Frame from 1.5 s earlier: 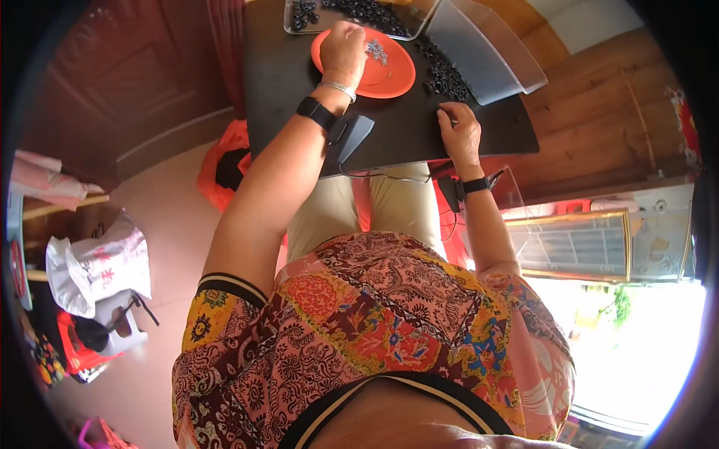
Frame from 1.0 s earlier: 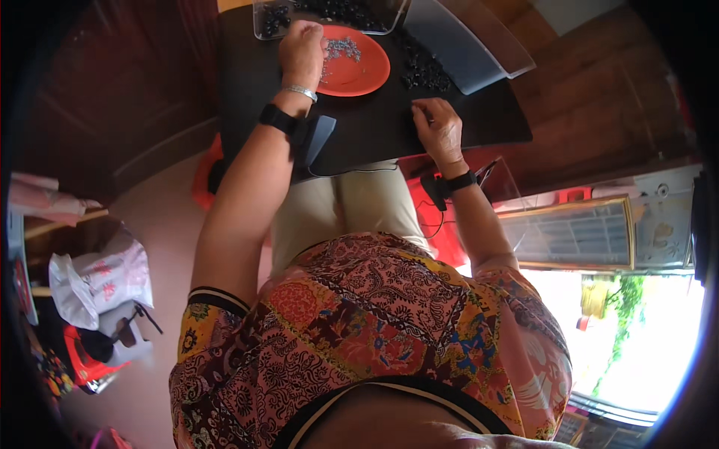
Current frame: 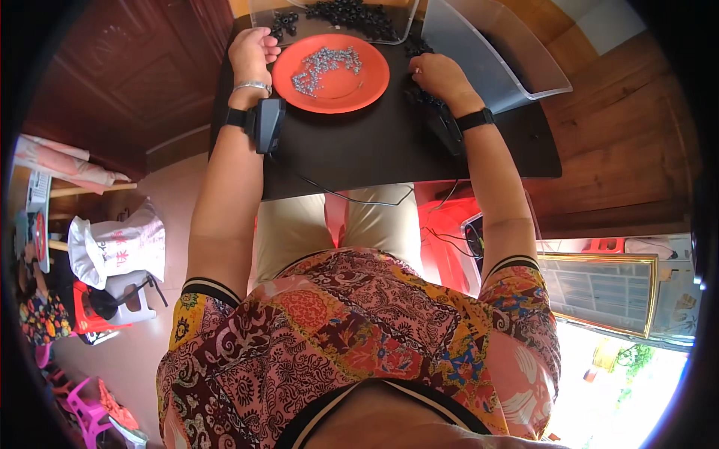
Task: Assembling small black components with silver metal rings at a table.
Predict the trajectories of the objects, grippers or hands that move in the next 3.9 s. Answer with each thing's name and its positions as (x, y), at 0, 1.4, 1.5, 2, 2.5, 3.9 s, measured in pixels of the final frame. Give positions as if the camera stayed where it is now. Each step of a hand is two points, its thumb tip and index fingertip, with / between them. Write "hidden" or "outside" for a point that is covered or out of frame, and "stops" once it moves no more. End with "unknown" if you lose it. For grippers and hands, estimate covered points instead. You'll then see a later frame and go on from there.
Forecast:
orange plastic plate: (330, 73) (345, 76) (344, 76) (345, 76) (344, 76) (289, 75)
left hand: (262, 27)/(269, 29) (298, 50)/(298, 42) (297, 46)/(298, 42) (298, 40)/(298, 42) (294, 47)/(296, 43) (240, 54)/(249, 52)
right hand: (417, 75)/(417, 71) (439, 59)/(433, 56) (443, 66)/(437, 62) (421, 74)/(421, 70) (441, 57)/(438, 50) (388, 83)/(381, 65)

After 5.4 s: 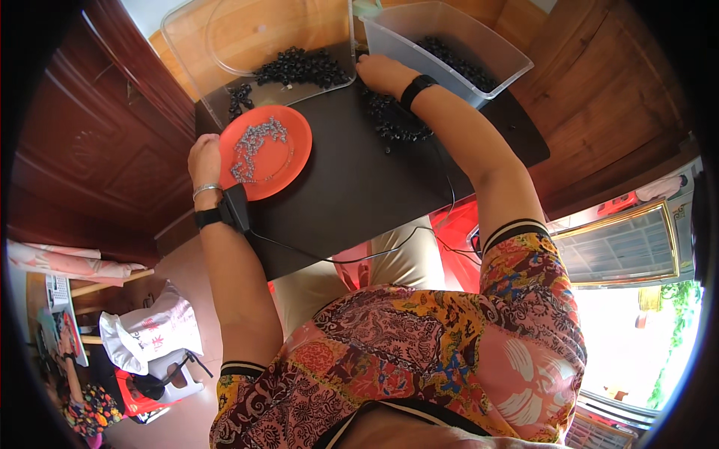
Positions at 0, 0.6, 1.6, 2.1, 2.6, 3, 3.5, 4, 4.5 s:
left hand: (213, 137)/(217, 136) (216, 135)/(219, 137) (219, 132)/(223, 134) (224, 129)/(225, 130) (253, 115)/(257, 116) (247, 115)/(256, 116) (258, 127)/(262, 129) (277, 138)/(273, 133) (281, 139)/(276, 130)
right hand: (367, 74)/(363, 72) (370, 75)/(361, 71) (380, 88)/(382, 83) (384, 81)/(378, 81) (331, 90)/(329, 91) (289, 116)/(285, 106) (299, 126)/(293, 119) (307, 146)/(301, 143) (301, 150)/(301, 146)

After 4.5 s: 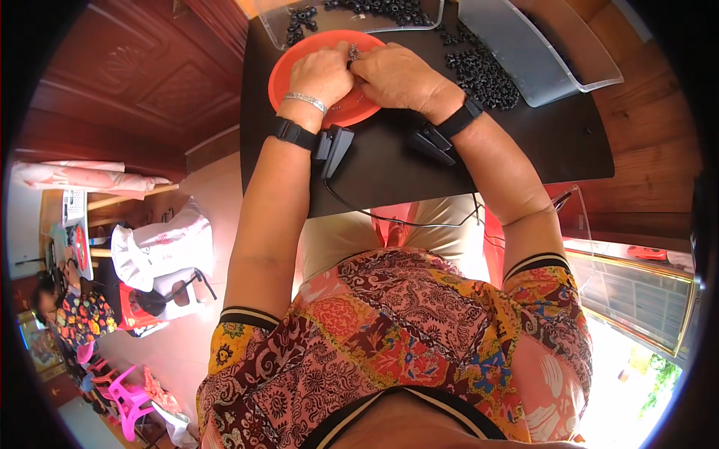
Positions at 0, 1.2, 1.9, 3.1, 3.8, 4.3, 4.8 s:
small round black component: (349, 65) hidden (329, 42) (345, 48) (348, 54) (349, 56) (342, 55)
left hand: (345, 66)/(341, 57) (341, 57)/(338, 48) (317, 41)/(333, 41) (340, 47)/(344, 56) (343, 50)/(343, 62) stops
right hand: (367, 83)/(367, 78) (367, 85)/(364, 78) (362, 81)/(358, 75) (353, 56)/(353, 43) (354, 55)/(354, 46) (359, 57)/(359, 46) (364, 55)/(363, 45)

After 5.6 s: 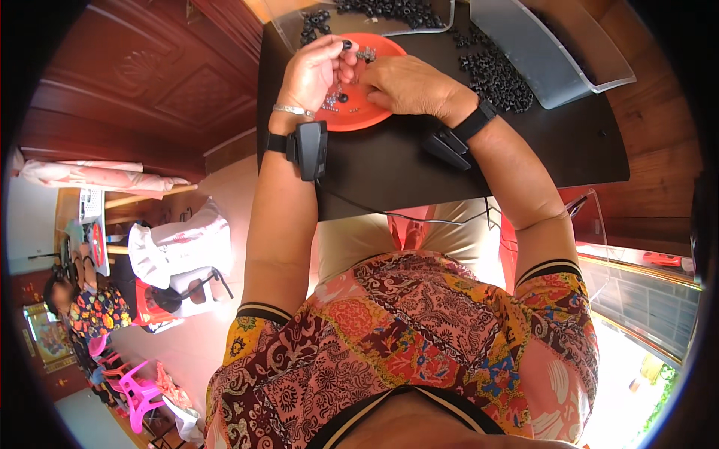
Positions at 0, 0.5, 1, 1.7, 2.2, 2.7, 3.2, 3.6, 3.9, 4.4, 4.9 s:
small round black component: (346, 44) (340, 41) (340, 41) (344, 42) (346, 43) (363, 47) (359, 48) (340, 38) (341, 39) (348, 41) (361, 46)
right hand: (378, 96)/(375, 90) (381, 72)/(371, 69) (389, 86)/(387, 82) (390, 85)/(388, 82) (381, 79)/(375, 71) (368, 43)/(369, 41) (371, 46)/(368, 33) (390, 40)/(387, 30) (386, 66)/(380, 59) (385, 62)/(385, 56) (375, 31)/(370, 36)

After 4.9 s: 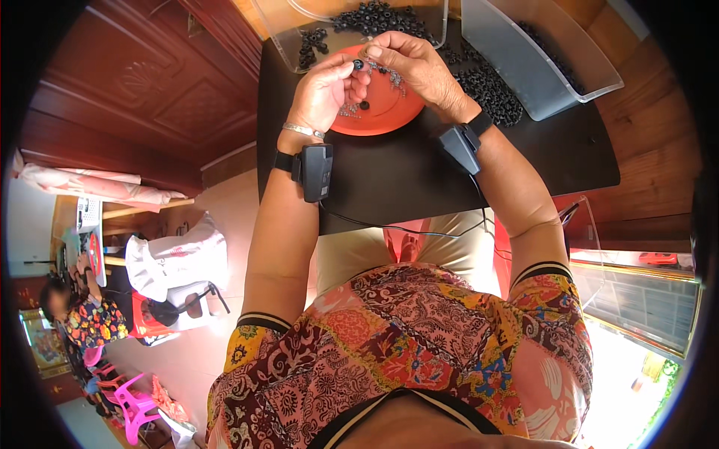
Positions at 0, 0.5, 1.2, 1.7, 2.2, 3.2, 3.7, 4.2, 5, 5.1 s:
small round black component: (358, 65) (332, 56) stops
small round black component: (383, 70) (383, 70) (383, 70) (374, 76) (370, 78) (369, 77) (369, 76) hidden hidden hidden
left hand: (347, 61)/(360, 66) (321, 54)/(337, 62) stops
right hand: (372, 51)/(367, 56) (376, 84)/(371, 76) (403, 63)/(402, 58) (393, 73)/(389, 68) (391, 70)/(387, 62) (378, 82)/(374, 75) (378, 75)/(371, 71) (376, 86)/(370, 81) stops

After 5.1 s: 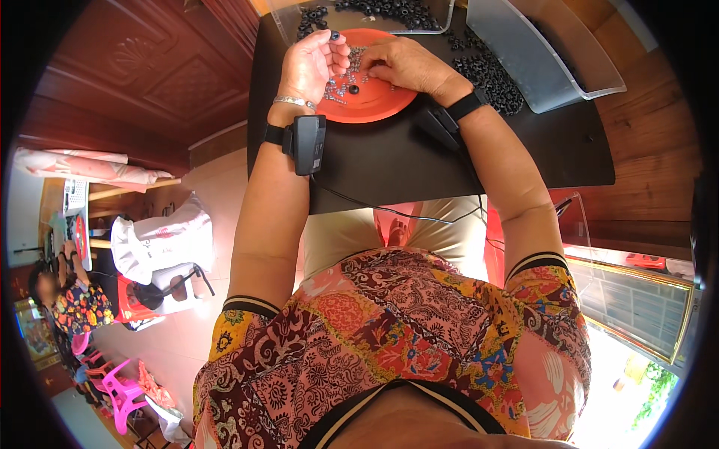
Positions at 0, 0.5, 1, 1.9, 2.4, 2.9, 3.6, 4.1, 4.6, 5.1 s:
small round black component: (334, 35) (335, 34) (336, 34) (367, 43) (360, 39) (362, 40) (357, 41) hidden hidden hidden
left hand: (325, 31)/(340, 42) (325, 31)/(340, 41) (326, 30)/(341, 41) (355, 38)/(372, 43) (348, 36)/(368, 36) (351, 36)/(366, 35) (341, 35)/(360, 33) (314, 33)/(329, 36) (293, 37)/(303, 37) (314, 49)/(320, 52)
right hand: (377, 69)/(368, 63) (386, 55)/(380, 46) (379, 69)/(372, 62) (375, 38)/(368, 32) (367, 51)/(362, 33) (367, 48)/(366, 30) (360, 46)/(356, 35) outside (399, 2)/outside (377, 4)/outside

